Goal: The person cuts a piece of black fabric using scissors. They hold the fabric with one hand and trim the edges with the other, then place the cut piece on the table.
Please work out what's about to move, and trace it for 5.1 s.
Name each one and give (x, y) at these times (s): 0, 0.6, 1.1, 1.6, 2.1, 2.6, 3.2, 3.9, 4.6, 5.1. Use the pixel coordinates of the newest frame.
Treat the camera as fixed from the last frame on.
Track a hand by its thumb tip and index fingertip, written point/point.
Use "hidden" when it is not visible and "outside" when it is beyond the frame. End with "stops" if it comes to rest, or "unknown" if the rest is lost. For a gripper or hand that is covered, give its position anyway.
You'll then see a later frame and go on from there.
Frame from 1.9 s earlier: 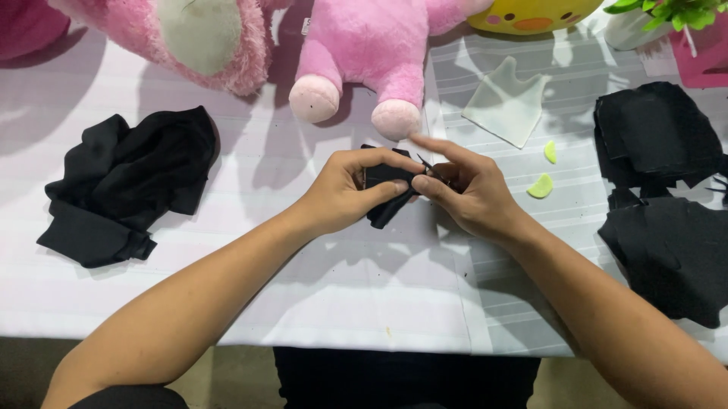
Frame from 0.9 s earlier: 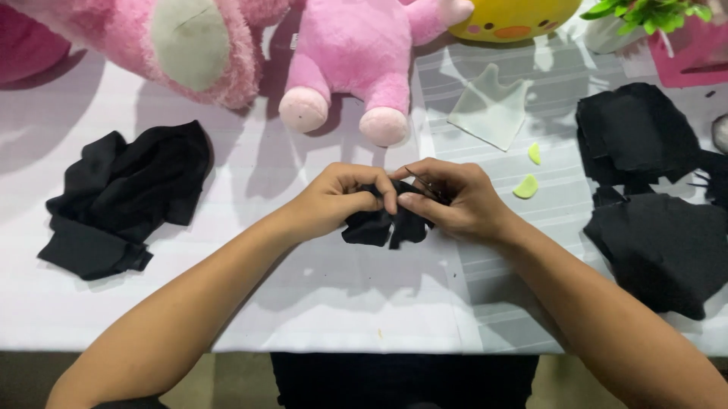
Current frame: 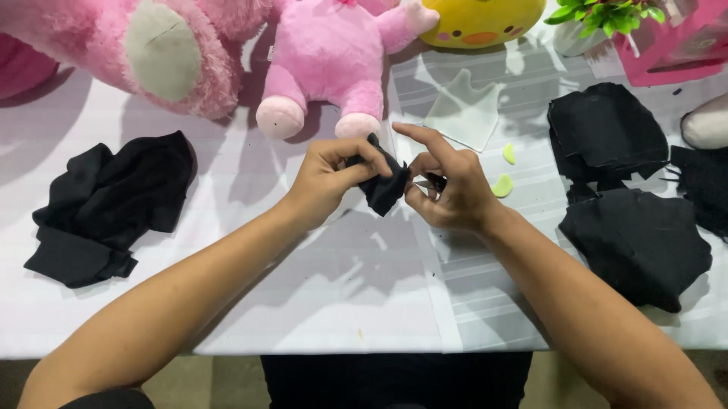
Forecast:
small black fabric piece: (383, 184) (386, 171) (379, 188) (383, 177) (371, 182) (366, 176) (367, 182) stops
black thread snips: (433, 182) (446, 158) (427, 162) (452, 146) (428, 177) (416, 175) (410, 182) stops
left hand: (380, 168)/(391, 166) (378, 184)/(394, 179) (383, 186)/(397, 154) (382, 175)/(396, 161) (373, 169)/(390, 151) (377, 170)/(384, 152) (386, 182)/(391, 156) (388, 188)/(393, 159) stops
right hand: (413, 182)/(396, 133) (423, 144)/(412, 144) (410, 155)/(392, 148) (427, 145)/(415, 149) (421, 164)/(406, 188) (420, 172)/(407, 188) (408, 175)/(403, 195) stops

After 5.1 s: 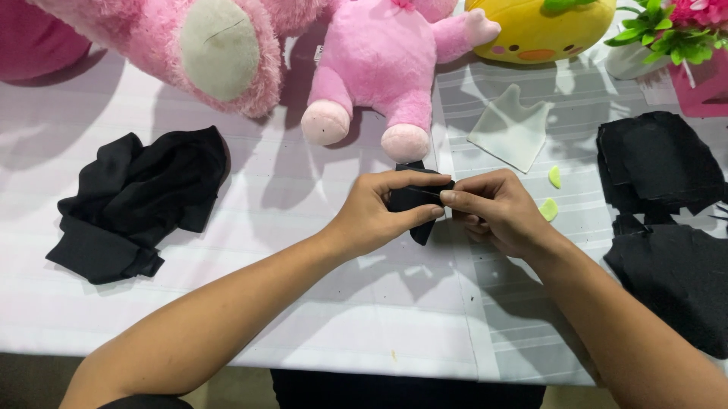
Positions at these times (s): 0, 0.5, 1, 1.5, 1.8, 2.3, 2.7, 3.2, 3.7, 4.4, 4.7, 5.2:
small black fabric piece: (417, 200) (418, 202) (420, 201) (420, 213) (419, 222) (448, 198) (442, 204) (441, 184) (431, 189) (399, 194) (301, 222) (444, 206)
black thread snips: (448, 199) (446, 200) (489, 158) (494, 163) (477, 177) (514, 170) (502, 177) (507, 183) (484, 188) (524, 174) (513, 178) (507, 192)
left hand: (439, 209)/(446, 174) (441, 213)/(449, 176) (416, 173)/(433, 160) (432, 197)/(440, 161) (425, 212)/(429, 193) (425, 199)/(434, 187) (429, 191)/(452, 183) (418, 183)/(436, 172) (401, 185)/(433, 185) (348, 192)/(369, 184) (287, 220)/(288, 230) (423, 202)/(453, 209)
right hand: (449, 196)/(445, 214) (446, 197)/(451, 218) (487, 169)/(475, 177) (475, 167)/(467, 173) (461, 182)/(441, 179) (492, 166)/(481, 169) (477, 166)/(462, 157) (488, 164)/(462, 164) (462, 178)/(447, 173) (506, 146)/(487, 144) (487, 158)/(475, 155) (469, 204)/(468, 205)

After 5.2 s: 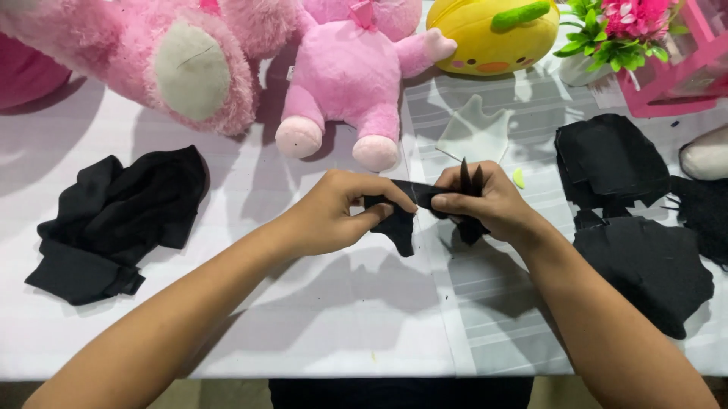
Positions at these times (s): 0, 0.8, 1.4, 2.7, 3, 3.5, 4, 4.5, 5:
small black fabric piece: (412, 207) (400, 211) (401, 211) (396, 199) stops
black thread snips: (471, 191) (438, 186) (442, 182) (428, 207) (430, 211) (430, 208) (417, 208) (409, 203) (408, 203)
left hand: (388, 203)/(415, 208) (385, 215)/(405, 199) (389, 203)/(408, 198) (384, 208)/(395, 187) (388, 201)/(398, 190) (383, 202)/(393, 179) (388, 207)/(397, 179) (389, 212)/(399, 184) (391, 215)/(400, 186)
right hand: (437, 204)/(436, 205) (414, 191)/(407, 173) (417, 181)/(415, 167) (420, 192)/(411, 214) (419, 196)/(410, 220) (420, 193)/(411, 218) (414, 195)/(411, 221) stops

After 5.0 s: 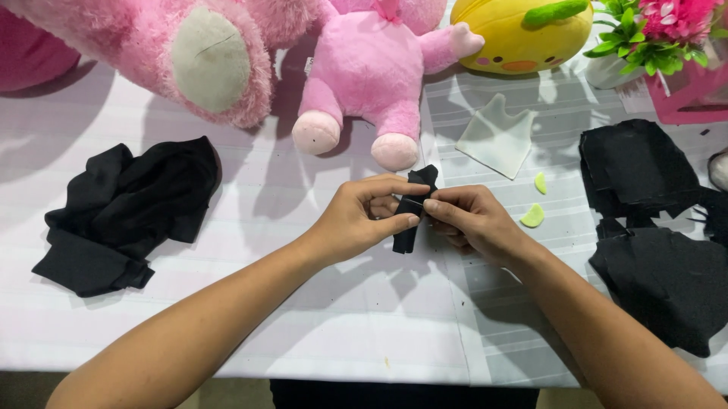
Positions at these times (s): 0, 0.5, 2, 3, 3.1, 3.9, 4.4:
small black fabric piece: (413, 207) (413, 206) (413, 206) (429, 176) (412, 204) (434, 202) (434, 202)
black thread snips: (429, 209) (427, 209) (422, 210) (466, 184) (450, 203) (427, 233) (427, 233)
black fabric offcut: hidden hidden hidden (397, 237) (379, 242) (380, 293) (649, 351)
left hand: (410, 220)/(421, 190) (410, 219)/(421, 189) (411, 221)/(421, 189) (386, 223)/(407, 213) (353, 232)/(375, 223) (376, 280)/(407, 281) (670, 337)/outside
right hand: (430, 203)/(432, 227) (429, 202)/(434, 227) (423, 204)/(433, 232) (453, 184)/(445, 183) (436, 203)/(432, 200) (505, 296)/(472, 276) (612, 353)/(650, 307)

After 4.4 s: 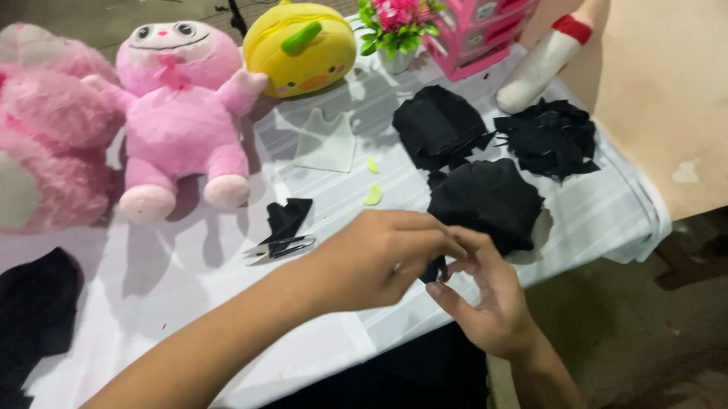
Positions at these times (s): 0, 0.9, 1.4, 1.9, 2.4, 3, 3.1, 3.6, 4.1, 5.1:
small black fabric piece: (287, 218) (287, 218) (289, 223) (294, 212) (269, 253) (271, 249) (271, 241) (256, 214) (244, 202) (283, 241)
black thread snips: (280, 249) (280, 249) (280, 249) (280, 249) (280, 249) (271, 250) (270, 250) (261, 250) (298, 202) (277, 208)
left hand: (417, 253)/(460, 261) (255, 259)/(262, 239) (272, 222)/(264, 227) (272, 221)/(269, 219) (250, 247)/(267, 230) (250, 252)/(265, 245) (242, 248)/(261, 239) (232, 213)/(244, 200) (221, 204)/(231, 192) (268, 232)/(283, 223)
right hand: (432, 283)/(441, 233) (468, 216)/(456, 171) (328, 205)/(309, 195) (332, 181)/(297, 170) (317, 237)/(295, 237) (318, 230)/(296, 214) (288, 243)/(265, 195) (286, 229)/(273, 205) (311, 206)/(305, 199) (297, 232)/(281, 225)

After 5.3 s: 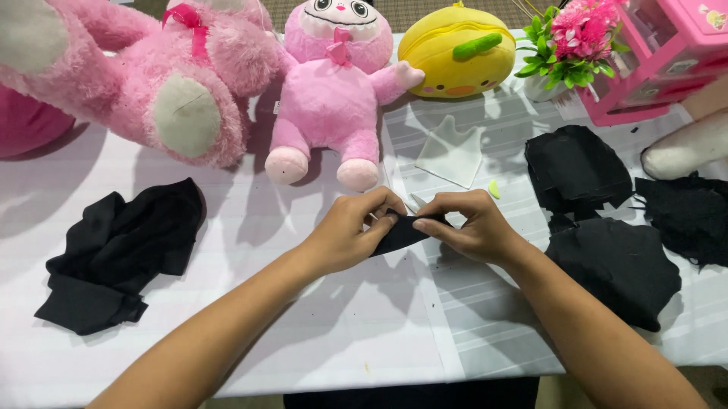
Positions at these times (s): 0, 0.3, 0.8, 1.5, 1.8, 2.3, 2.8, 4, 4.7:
small black fabric piece: (402, 233) (405, 228) (407, 219) (420, 230) (415, 222) (413, 235) (420, 256) (393, 257) (395, 255)
left hand: (390, 217)/(403, 213) (404, 221)/(403, 214) (387, 209)/(404, 201) (409, 224)/(419, 218) (392, 217)/(394, 213) (394, 219)/(395, 215) (395, 231)/(400, 228) (365, 224)/(368, 213) (367, 288)/(383, 276)
right hand: (419, 220)/(414, 223) (420, 213)/(418, 226) (424, 205)/(418, 205) (438, 208)/(422, 201) (430, 212)/(420, 204) (422, 215)/(408, 213) (425, 221)/(413, 224) (415, 227)/(409, 217) (426, 219)/(424, 203)

